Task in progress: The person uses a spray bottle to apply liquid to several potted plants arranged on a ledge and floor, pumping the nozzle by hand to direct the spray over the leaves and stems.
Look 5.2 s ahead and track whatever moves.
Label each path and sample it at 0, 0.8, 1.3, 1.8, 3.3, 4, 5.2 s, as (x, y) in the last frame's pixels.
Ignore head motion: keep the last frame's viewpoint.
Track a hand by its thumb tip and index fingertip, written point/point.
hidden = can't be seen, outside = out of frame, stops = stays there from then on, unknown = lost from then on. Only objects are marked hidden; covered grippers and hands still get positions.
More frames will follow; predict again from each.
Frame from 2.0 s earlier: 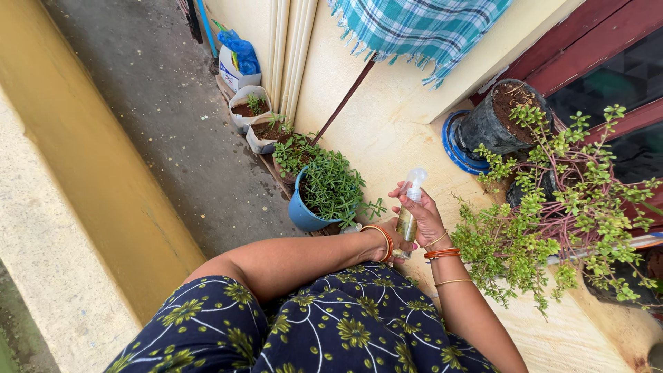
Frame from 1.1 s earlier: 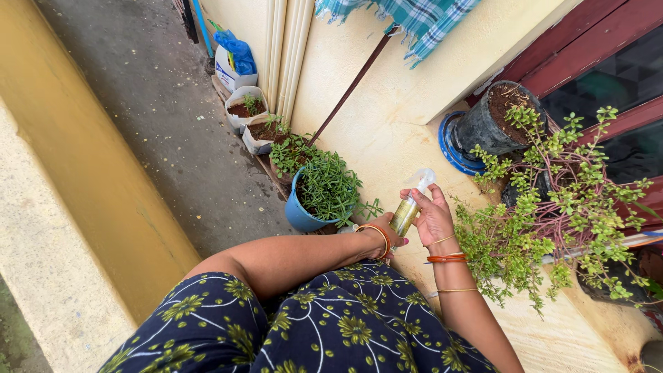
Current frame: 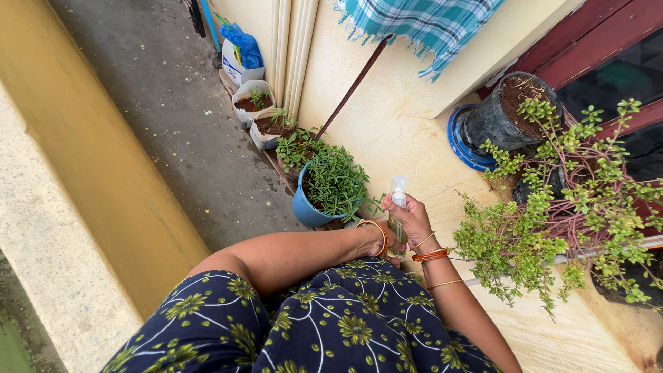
clear spray bottle with white nozzle: (398, 214) (407, 223) (416, 231) (441, 271) outside outside outside
left hand: (406, 247)/(404, 244) (404, 256)/(396, 229) (409, 266)/(399, 240) (413, 300)/(418, 288) (443, 363)/(443, 349) (455, 372)/(457, 359) outside
right hand: (385, 201)/(384, 197) (399, 211)/(400, 201) (417, 220)/(415, 206) (452, 261)/(454, 241) outside outside outside

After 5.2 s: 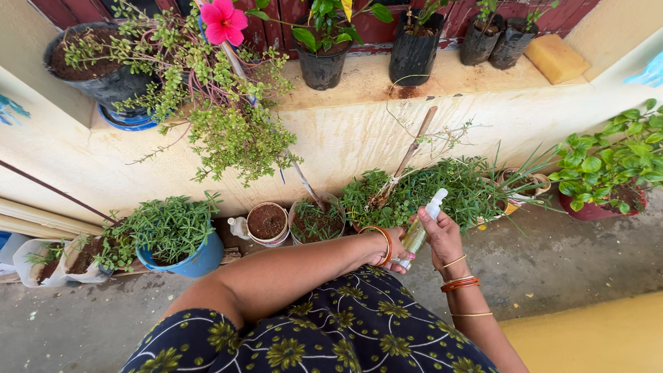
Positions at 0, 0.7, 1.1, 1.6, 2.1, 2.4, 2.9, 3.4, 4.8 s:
clear spray bottle with white nozzle: (421, 228) (420, 224) (413, 227) (452, 237) (461, 246) (458, 247) (470, 247) (491, 245) (419, 218)
right hand: (422, 213)/(419, 210) (410, 224)/(424, 195) (398, 235)/(407, 208) (454, 219)/(463, 209) (460, 227)/(460, 224) (463, 229)/(461, 223) (476, 222)/(474, 226) (503, 222)/(504, 225) (425, 197)/(418, 194)

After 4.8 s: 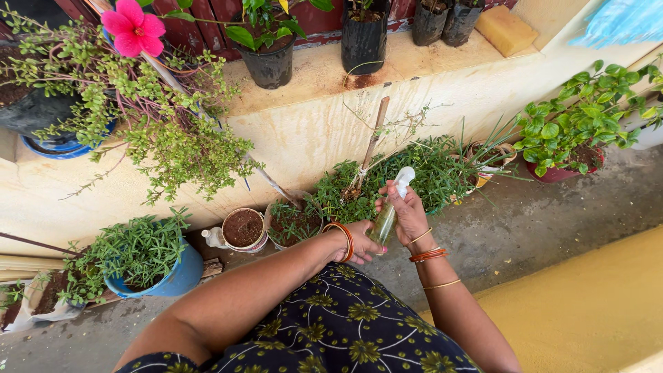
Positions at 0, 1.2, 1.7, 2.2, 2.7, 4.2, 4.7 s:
clear spray bottle with white nozzle: (391, 208) (394, 200) (386, 216) (383, 222) (382, 217) (352, 212) (366, 212)
left hand: (384, 251)/(377, 232) (389, 234)/(389, 217) (384, 248)/(380, 235) (381, 253)/(376, 244) (382, 252)/(379, 239) (374, 239)/(377, 226) (385, 241)/(387, 226)
right hand: (392, 187)/(386, 184) (379, 186)/(390, 181) (378, 201)/(387, 194) (376, 208)/(380, 203) (370, 207)/(373, 199) (325, 233)/(323, 194) (341, 229)/(342, 198)

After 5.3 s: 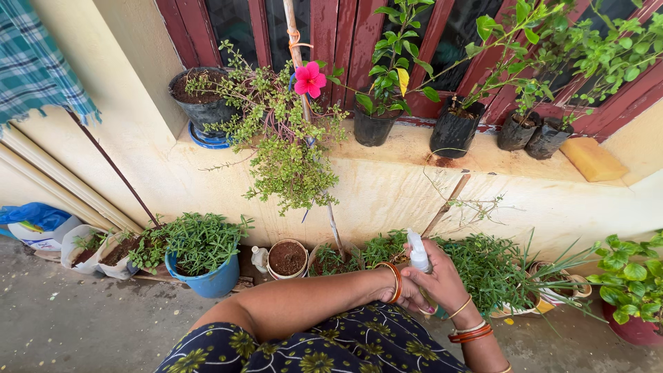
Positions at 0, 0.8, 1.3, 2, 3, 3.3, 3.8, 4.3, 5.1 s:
clear spray bottle with white nozzle: (422, 270) (421, 273) (418, 272) (418, 271) (396, 246) stops
left hand: (429, 308)/(434, 294) (428, 310)/(435, 297) (427, 309)/(435, 301) (428, 307)/(434, 299) (415, 287)/(416, 272) stops
right hand: (401, 271)/(408, 247) (400, 275)/(405, 252) (399, 276)/(399, 251) (399, 270)/(398, 252) (373, 240)/(378, 232) (376, 241)/(375, 233) (371, 236)/(373, 235) (370, 241)/(370, 235) (374, 241)/(371, 228)

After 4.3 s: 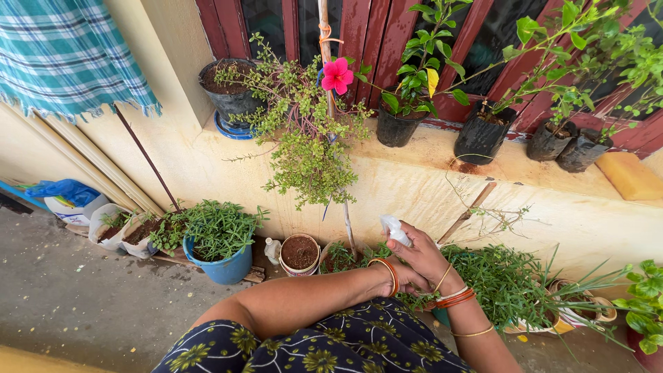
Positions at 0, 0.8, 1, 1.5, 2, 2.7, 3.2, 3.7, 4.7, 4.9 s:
clear spray bottle with white nozzle: (405, 247) (409, 248) (409, 248) (392, 245) (376, 237) (352, 244) (347, 243) (335, 232) (330, 248) (323, 245)
left hand: (429, 290)/(428, 275) (430, 293)/(429, 279) (429, 296)/(426, 283) (409, 289)/(402, 276) (390, 274)/(384, 247) (312, 185)/(330, 180) (314, 194)/(327, 189) (304, 206)/(315, 201) (320, 282)/(335, 269) (318, 283)/(336, 267)
right hand: (387, 243)/(387, 236) (391, 244)/(389, 229) (392, 247)/(385, 223) (373, 242)/(374, 241) (355, 230)/(356, 218) (341, 222)/(339, 225) (345, 213)/(344, 221) (345, 193)/(341, 210) (316, 226)/(328, 227) (306, 224)/(319, 221)

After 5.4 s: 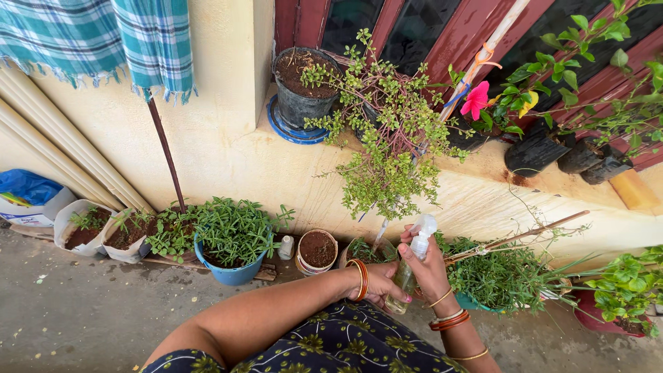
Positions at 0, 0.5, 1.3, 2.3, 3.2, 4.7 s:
clear spray bottle with white nozzle: (410, 264) (412, 265) (411, 263) (416, 242) (425, 245) (474, 296)
left hand: (409, 301)/(411, 277) (411, 301)/(412, 274) (408, 299)/(408, 278) (406, 270)/(406, 245) (424, 274)/(409, 248) (485, 342)/(467, 279)
right hand: (403, 245)/(408, 233) (411, 247)/(411, 234) (410, 248)/(411, 236) (414, 223)/(424, 213) (425, 224)/(422, 222) (480, 264)/(457, 277)

